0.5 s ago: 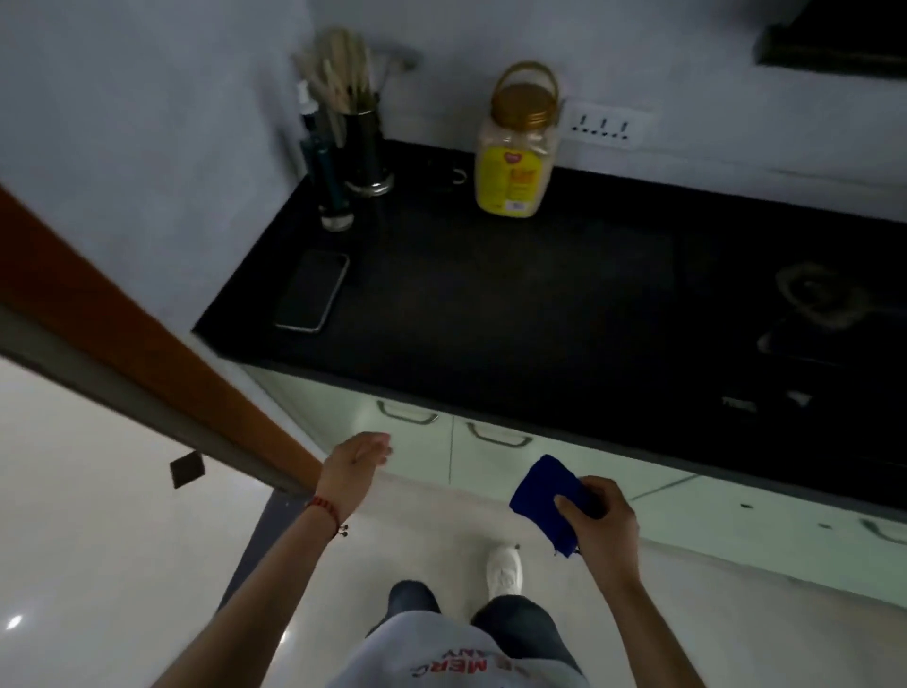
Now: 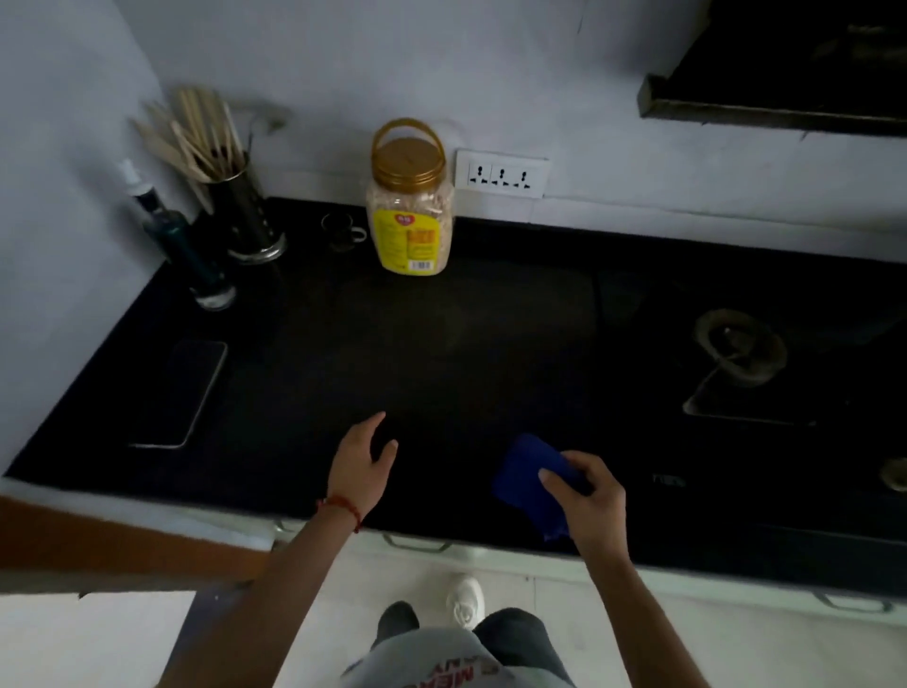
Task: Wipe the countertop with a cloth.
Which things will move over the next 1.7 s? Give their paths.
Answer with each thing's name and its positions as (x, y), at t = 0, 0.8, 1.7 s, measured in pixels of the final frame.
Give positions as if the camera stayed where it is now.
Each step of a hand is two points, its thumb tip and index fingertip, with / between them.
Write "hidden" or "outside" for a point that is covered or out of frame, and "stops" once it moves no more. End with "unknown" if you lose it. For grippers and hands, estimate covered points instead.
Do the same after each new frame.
folded blue cloth: (539, 484) (489, 260) (491, 264)
left hand: (394, 441)/(385, 414) (416, 389)/(403, 374) (416, 393)/(404, 369)
right hand: (540, 473)/(554, 456) (496, 250)/(505, 255) (524, 320)/(540, 315)

